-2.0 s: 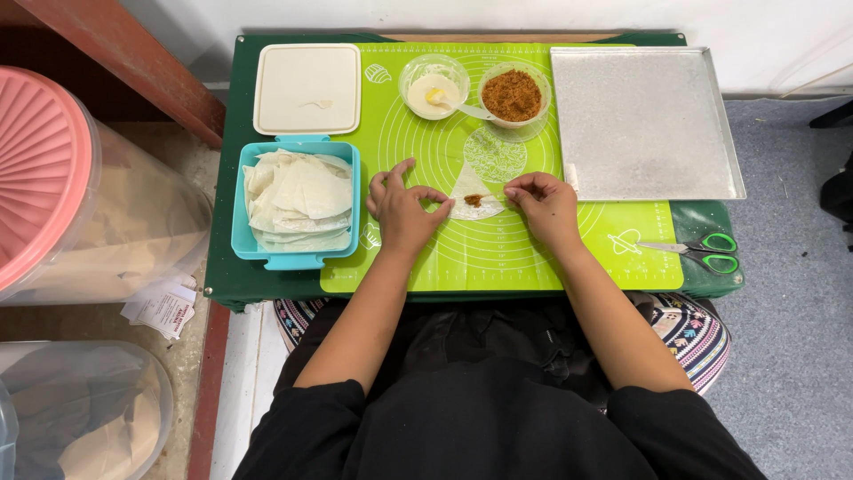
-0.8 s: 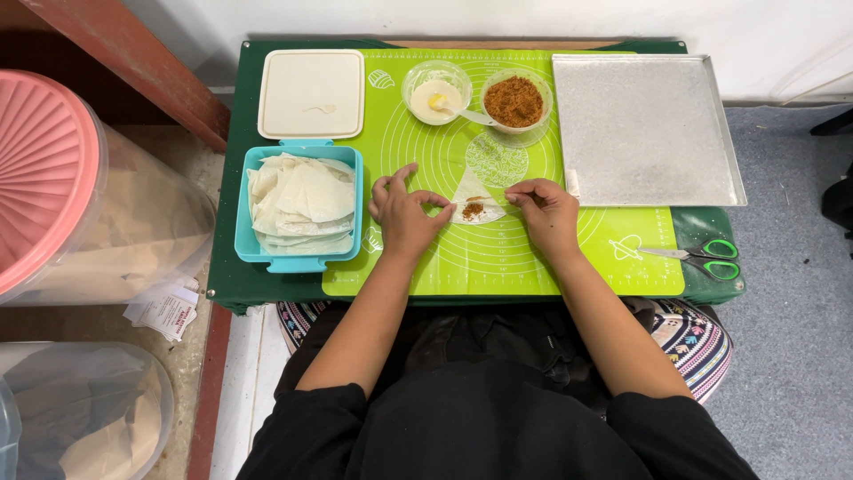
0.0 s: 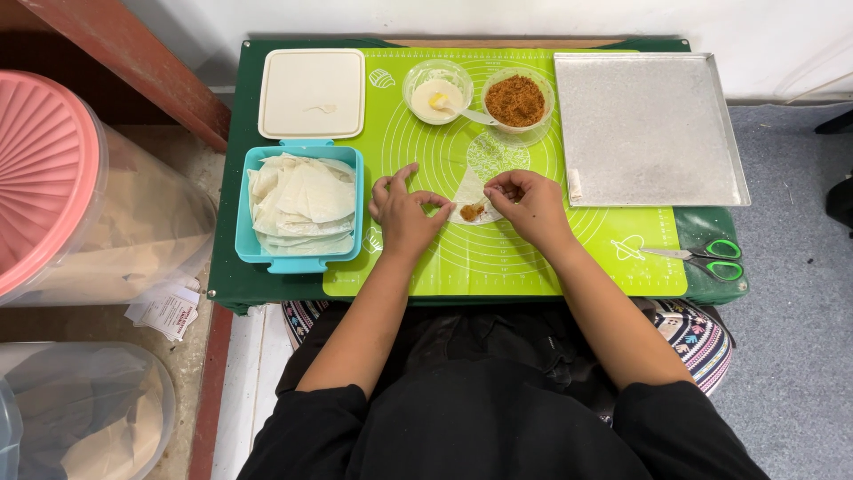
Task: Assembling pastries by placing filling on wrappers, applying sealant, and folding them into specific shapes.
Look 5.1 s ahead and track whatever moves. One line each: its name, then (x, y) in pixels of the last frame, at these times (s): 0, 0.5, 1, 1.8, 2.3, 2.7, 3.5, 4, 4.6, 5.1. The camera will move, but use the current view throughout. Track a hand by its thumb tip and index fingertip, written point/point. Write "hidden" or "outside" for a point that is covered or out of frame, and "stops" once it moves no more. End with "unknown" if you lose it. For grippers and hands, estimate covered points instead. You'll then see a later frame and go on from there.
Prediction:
small clear plastic spoon: (482, 203) (485, 201) (501, 194) (556, 101) (540, 100) (542, 105) (524, 146) (499, 189) (488, 196) (488, 196)
right hand: (489, 195)/(490, 188) (493, 193)/(492, 188) (504, 180)/(501, 175) (584, 88)/(583, 87) (555, 90)/(555, 91) (559, 93)/(560, 94) (543, 134)/(546, 135) (513, 181)/(512, 177) (495, 189)/(494, 185) (497, 191)/(495, 189)

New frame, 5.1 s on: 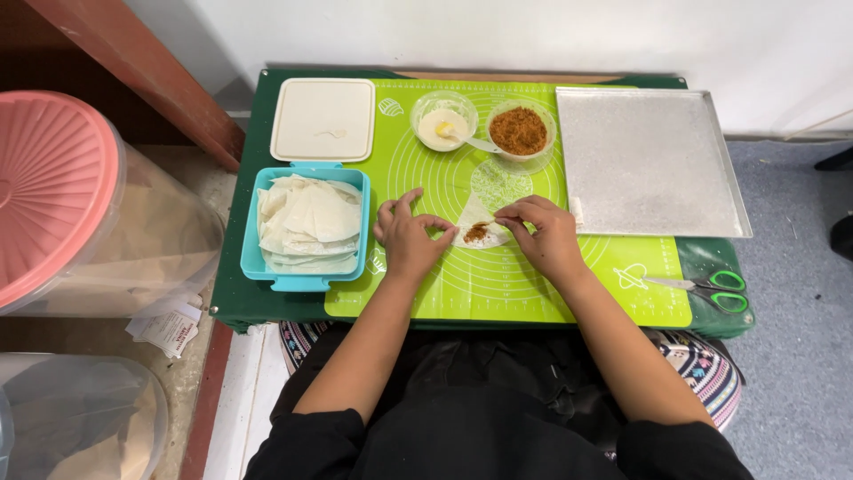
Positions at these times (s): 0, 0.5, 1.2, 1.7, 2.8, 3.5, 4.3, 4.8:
small clear plastic spoon: (490, 221) (483, 224) (484, 222) (489, 217) (486, 224) (493, 221) (501, 215) (553, 135)
right hand: (500, 217)/(498, 214) (485, 216)/(486, 208) (489, 212)/(488, 208) (498, 209)/(497, 204) (491, 214)/(488, 209) (491, 210)/(488, 208) (501, 201)/(499, 197) (570, 126)/(572, 124)

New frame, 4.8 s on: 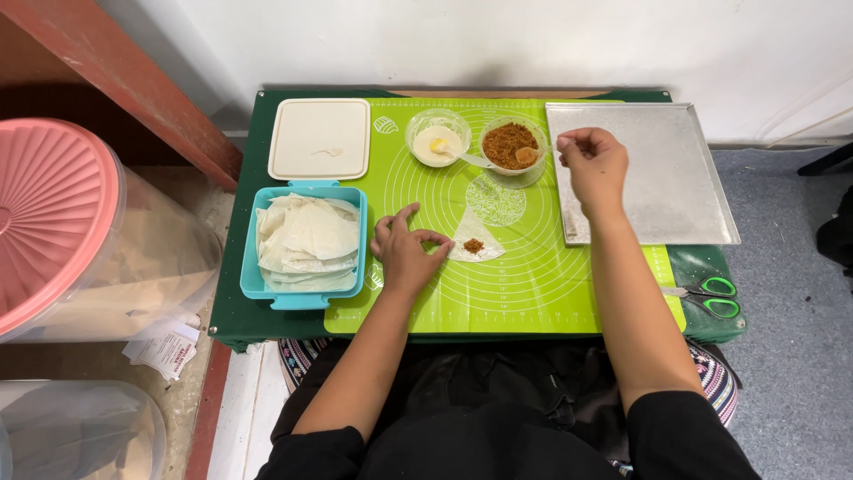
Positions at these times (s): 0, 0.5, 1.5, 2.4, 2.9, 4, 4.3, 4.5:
yellow-tipped pastry brush: (468, 157) (468, 157) (471, 151) (480, 148) (477, 162) (486, 139) (492, 147) (495, 148)
clear bowl of white sealant paste: (437, 139) (437, 139) (437, 139) (435, 140) (434, 152) stops
left hand: (447, 244)/(444, 245) (447, 244)/(444, 245) (429, 168)/(426, 158) (418, 161)/(419, 163) (414, 175)/(415, 175) (417, 183)/(415, 181) stops
right hand: (561, 141)/(563, 138) (544, 146)/(553, 138) (495, 153)/(494, 151) (492, 149)/(491, 150) (496, 163)/(496, 162) (504, 127)/(504, 126) (512, 132)/(510, 128) (519, 132)/(512, 127)

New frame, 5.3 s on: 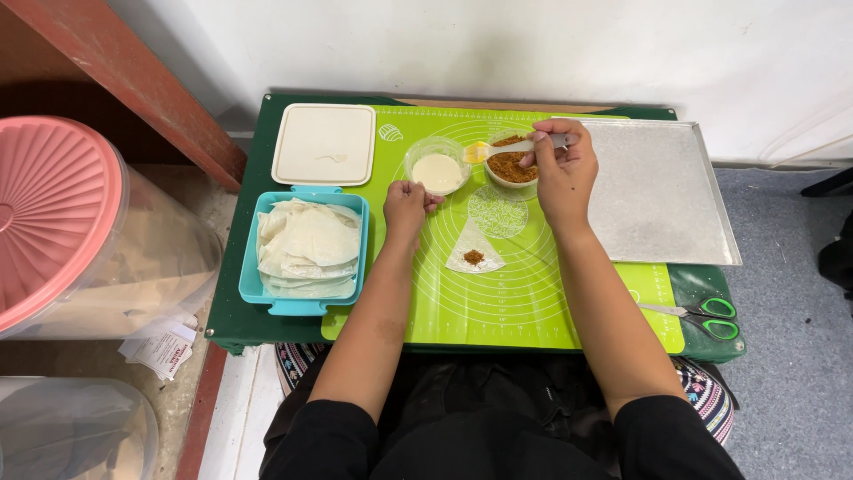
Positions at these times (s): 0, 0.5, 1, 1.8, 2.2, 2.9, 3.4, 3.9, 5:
yellow-tipped pastry brush: (514, 147) (519, 172) (525, 205) (520, 208) (520, 209) (518, 208) (519, 209) (527, 203) (525, 206)
left hand: (418, 188)/(419, 187) (430, 195)/(422, 197) (450, 245)/(453, 238) (449, 246)/(464, 237) stops
right hand: (543, 134)/(541, 128) (556, 162)/(559, 158) (558, 194)/(561, 190) (547, 197)/(550, 196) (548, 197)/(551, 195) (544, 197)/(547, 196) (545, 197)/(547, 197) (559, 194)/(562, 192) (553, 196)/(556, 195)

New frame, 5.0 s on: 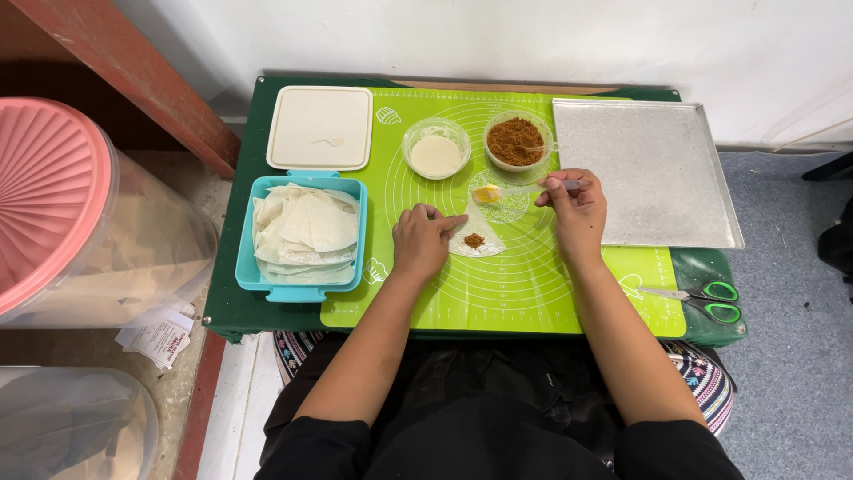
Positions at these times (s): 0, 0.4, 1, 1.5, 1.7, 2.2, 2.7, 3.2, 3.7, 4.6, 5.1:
yellow-tipped pastry brush: (525, 189) (524, 189) (520, 194) (520, 194) (525, 192) (520, 195) (521, 195) (516, 196) (519, 194) (538, 168) (477, 157)
left hand: (446, 230)/(464, 221) (446, 230)/(464, 220) (446, 231)/(466, 221) (446, 232)/(464, 222) (446, 231)/(465, 221) (445, 231)/(465, 220) (445, 231)/(465, 219) (445, 231)/(465, 220) (445, 231)/(465, 220) (441, 227)/(464, 216) (427, 204)/(423, 180)
right hand: (554, 178)/(557, 177) (552, 178)/(555, 177) (549, 181)/(551, 180) (547, 182)/(550, 180) (553, 180)/(555, 180) (546, 183)/(548, 183) (547, 183)/(550, 183) (540, 184)/(543, 184) (545, 184)/(548, 182) (577, 162)/(581, 159) (493, 157)/(494, 153)

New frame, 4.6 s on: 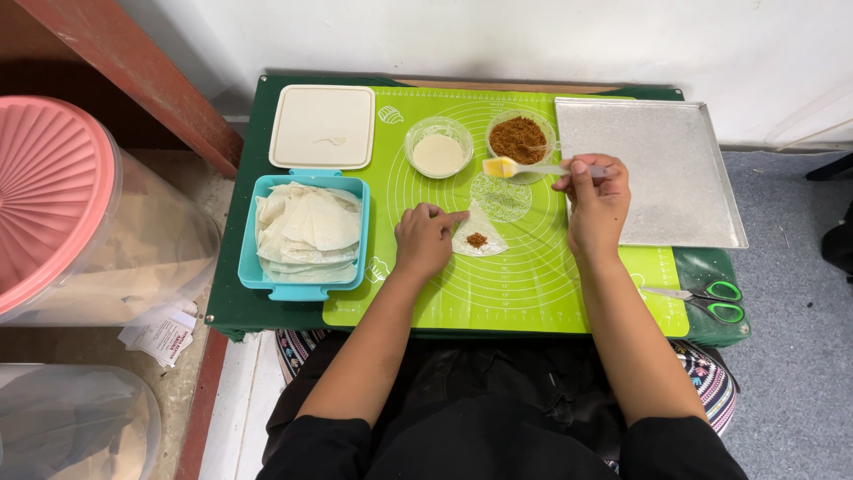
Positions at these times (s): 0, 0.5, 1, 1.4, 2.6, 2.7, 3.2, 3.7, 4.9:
yellow-tipped pastry brush: (541, 168) (480, 157) stops
left hand: (444, 226)/(466, 216) (430, 203)/(426, 179) (437, 235)/(434, 228) (449, 250)/(439, 249) (454, 250)/(445, 250) (453, 250)/(445, 250) (454, 249)/(446, 246) (455, 247)/(449, 243) (469, 247)/(469, 242)
right hand: (580, 161)/(585, 159) (496, 156)/(497, 153) (520, 215)/(528, 206) (505, 247)/(513, 249) (500, 251)/(503, 249) (500, 251)/(502, 249) (494, 252)/(495, 244) (486, 252)/(484, 245) (486, 252)/(479, 248)

